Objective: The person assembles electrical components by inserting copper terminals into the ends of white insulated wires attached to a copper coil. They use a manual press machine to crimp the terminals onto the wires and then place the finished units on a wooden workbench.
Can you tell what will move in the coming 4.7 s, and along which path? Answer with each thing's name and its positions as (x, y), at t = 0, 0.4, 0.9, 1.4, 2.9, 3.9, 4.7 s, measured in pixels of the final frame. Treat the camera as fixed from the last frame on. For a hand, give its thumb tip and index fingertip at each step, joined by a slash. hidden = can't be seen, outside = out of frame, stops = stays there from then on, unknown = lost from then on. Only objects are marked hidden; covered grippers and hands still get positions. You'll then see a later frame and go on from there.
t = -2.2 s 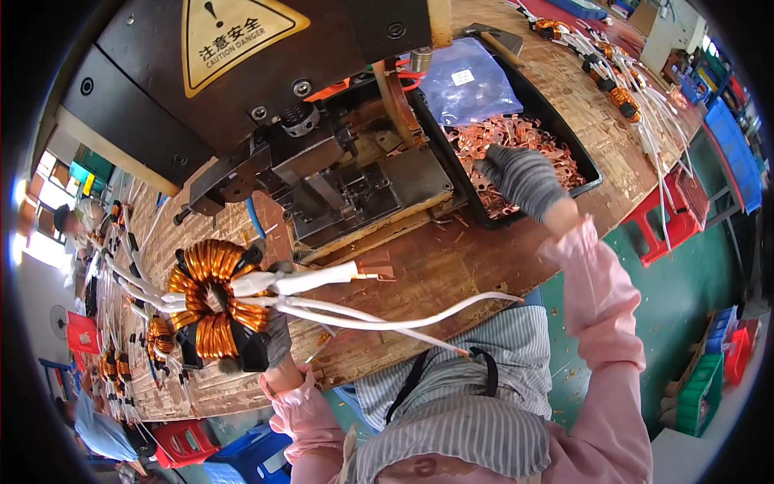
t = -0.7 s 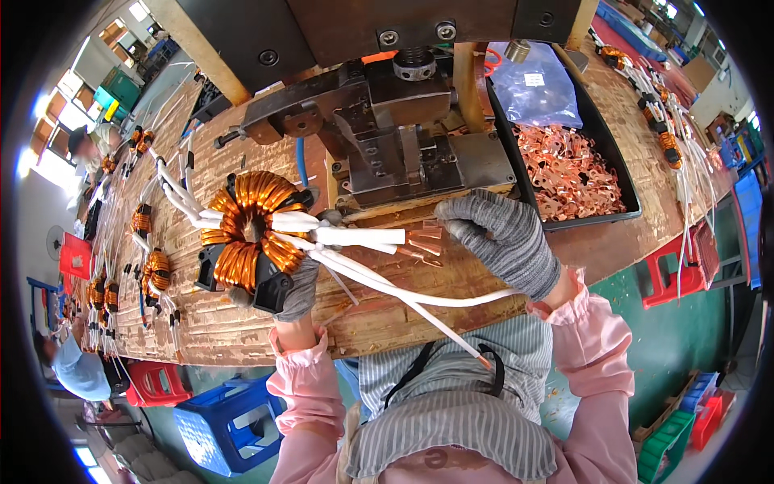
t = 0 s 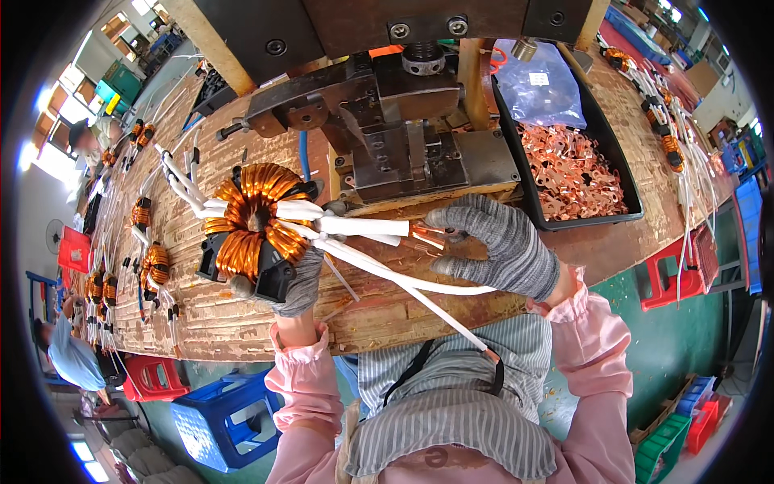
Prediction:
copper coil with white wires: (256, 224) (259, 222) (247, 218) (243, 207) hidden (238, 201) (249, 457)
copper ring terminal: (423, 229) (424, 225) (427, 208) (422, 183) (421, 158) (399, 181) hidden
left hand: (227, 280)/(267, 200) (224, 289)/(269, 200) (222, 298)/(268, 196) (223, 280)/(238, 183) unknown
right hand: (442, 261)/(436, 216) (445, 236)/(436, 215) (459, 205)/(445, 196) (460, 180)/(448, 170) (440, 149)/(431, 144) (539, 147)/(528, 143) (426, 411)/(425, 329)

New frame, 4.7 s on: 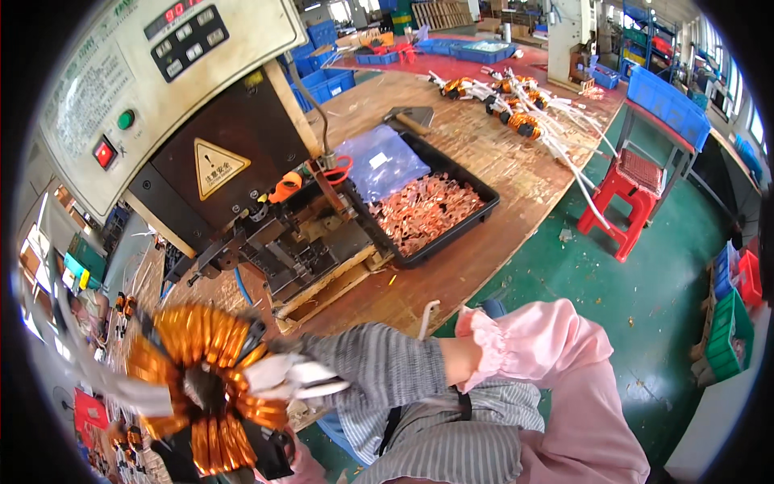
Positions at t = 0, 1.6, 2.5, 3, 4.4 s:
copper coil with white wires: (208, 387) hidden hidden hidden (483, 104)
copper coil with white wires: hidden (162, 404) (161, 388) (220, 383) (193, 463)
left hand: (259, 404)/(230, 318) (369, 371)/(354, 344) (182, 409)/(191, 414) (222, 481)/(206, 468) outside
right hand: (323, 388)/(292, 329) (494, 194)/(499, 183) (447, 289)/(441, 273) (431, 312)/(429, 306) outside

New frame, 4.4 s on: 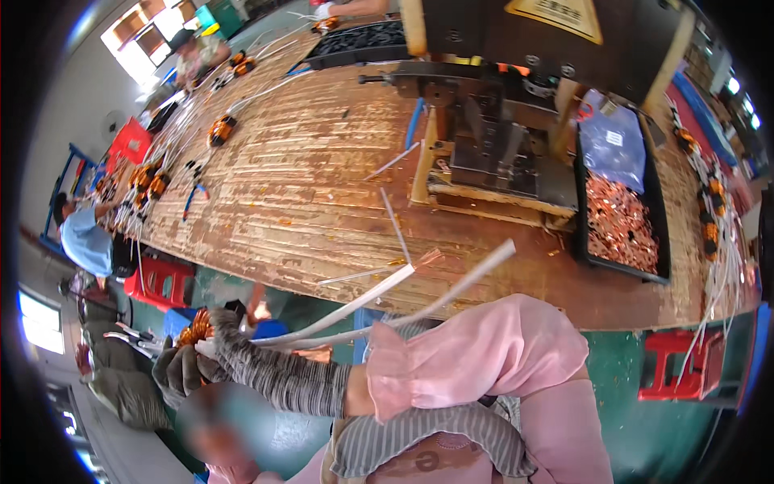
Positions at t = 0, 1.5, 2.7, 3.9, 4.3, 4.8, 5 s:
copper coil with white wires: (200, 333) (399, 211) (397, 214) (375, 222) (357, 222) (350, 270) (380, 249)
left hand: (203, 366)/(186, 354) (443, 281)/(447, 242) (458, 268)/(445, 249) (466, 305)/(474, 279) (377, 309)/(380, 278) (331, 295)/(362, 264) (318, 270)/(351, 229)
right hand: (236, 354)/(201, 343) (492, 270)/(488, 266) (541, 331)/(545, 316) (411, 243)/(408, 191) (378, 251)/(385, 201) (395, 258)/(415, 216) (509, 284)/(492, 264)

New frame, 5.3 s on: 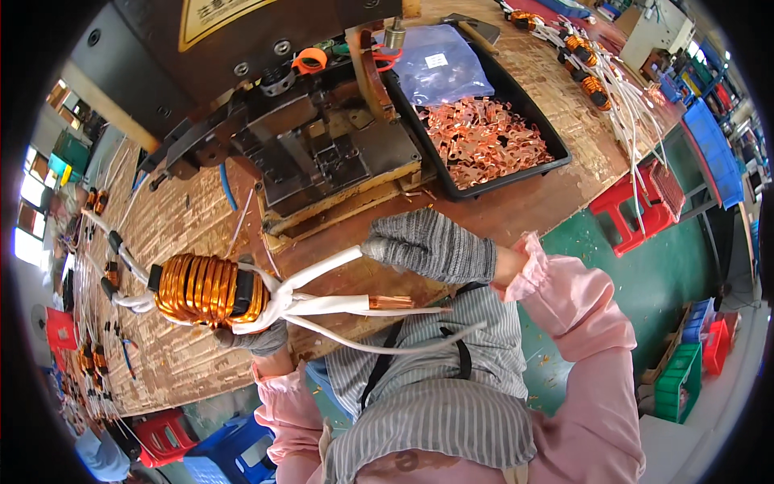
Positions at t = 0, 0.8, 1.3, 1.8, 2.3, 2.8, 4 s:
copper coil with white wires: (208, 290) (185, 256) (187, 252) (195, 245) stops
copper ring terminal: hidden hidden (369, 199) (334, 228) (329, 233) (331, 218) (325, 178)
left hand: (215, 342)/(213, 279) (180, 299)/(191, 245) (180, 300)/(193, 241) (187, 291)/(203, 238) (186, 290)/(201, 236) (187, 293)/(206, 242) (192, 283)/(206, 241)
right hand: (392, 261)/(365, 247) (454, 148)/(460, 147) (383, 194)/(377, 185) (359, 228)/(346, 221) (356, 233)/(341, 224) (354, 217)/(342, 207) (347, 168)/(338, 160)

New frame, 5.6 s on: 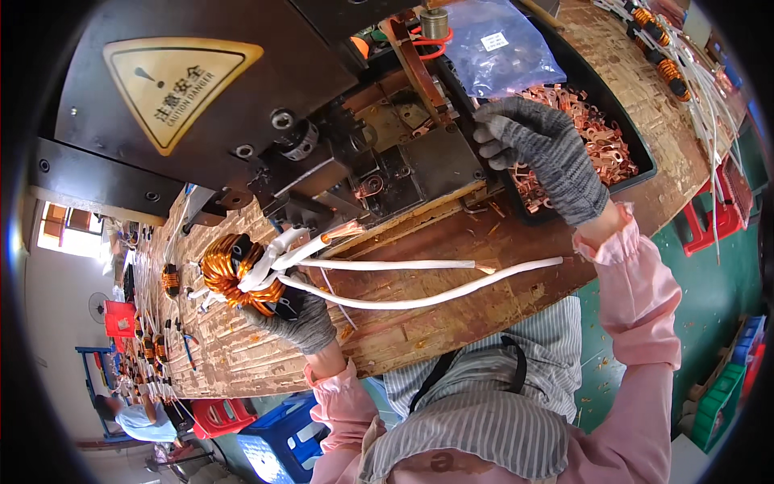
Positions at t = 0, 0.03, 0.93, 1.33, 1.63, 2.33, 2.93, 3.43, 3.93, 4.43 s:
copper coil with white wires: (239, 271) (239, 271) (232, 405) (271, 349) (258, 301) (259, 289) (261, 290) (257, 289) (256, 284) (227, 278)
copper ring terminal: (368, 188) (367, 187) hidden hidden (405, 276) (400, 273) (400, 278) (398, 282) (400, 278) hidden
copper ring terminal: hidden hidden hidden hidden hidden hidden (402, 232) (395, 256) (389, 254) (369, 223)
left hand: (245, 309)/(255, 263) (245, 309)/(255, 263) (233, 412)/(232, 355) (244, 369)/(254, 306) (246, 336)/(263, 272) (245, 342)/(260, 272) (242, 352)/(250, 275) (243, 350)/(253, 280) (237, 346)/(245, 277) (212, 328)/(223, 267)
right hand: (496, 119)/(481, 114) (499, 122)/(484, 116) (386, 379)/(365, 351) (430, 314)/(441, 287) (523, 139)/(541, 137) (528, 110)/(531, 108) (424, 221)/(411, 209) (426, 257)/(407, 241) (409, 249)/(405, 244) (397, 209)/(386, 199)

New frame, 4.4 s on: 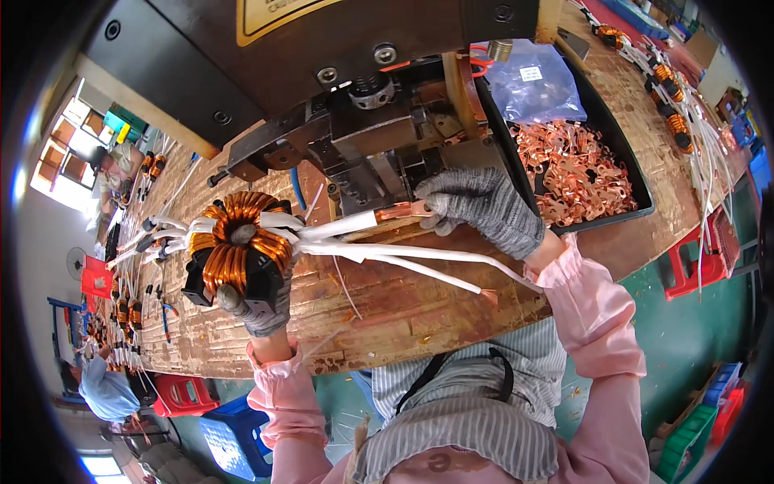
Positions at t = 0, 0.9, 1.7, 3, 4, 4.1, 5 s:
copper coil with white wires: (239, 244) (231, 231) (235, 231) (682, 169) (617, 75) (617, 75) hidden
copper coil with white wires: hidden hidden hidden (178, 228) (178, 228) (178, 228) (233, 230)
copper ring terminal: (406, 211) (408, 179) (403, 176) hidden hidden hidden hidden
left hand: (214, 294)/(235, 233) (214, 263)/(224, 208) (217, 263)/(231, 208) (611, 478)/(677, 351) (359, 326)/(355, 314) (263, 285)/(259, 275) (258, 299)/(253, 275)
right hand: (437, 202)/(425, 192) (423, 171)/(414, 166) (539, 143)/(526, 139) (687, 343)/(680, 313) (658, 141)/(660, 141) (671, 154)/(673, 147) (456, 338)/(442, 322)

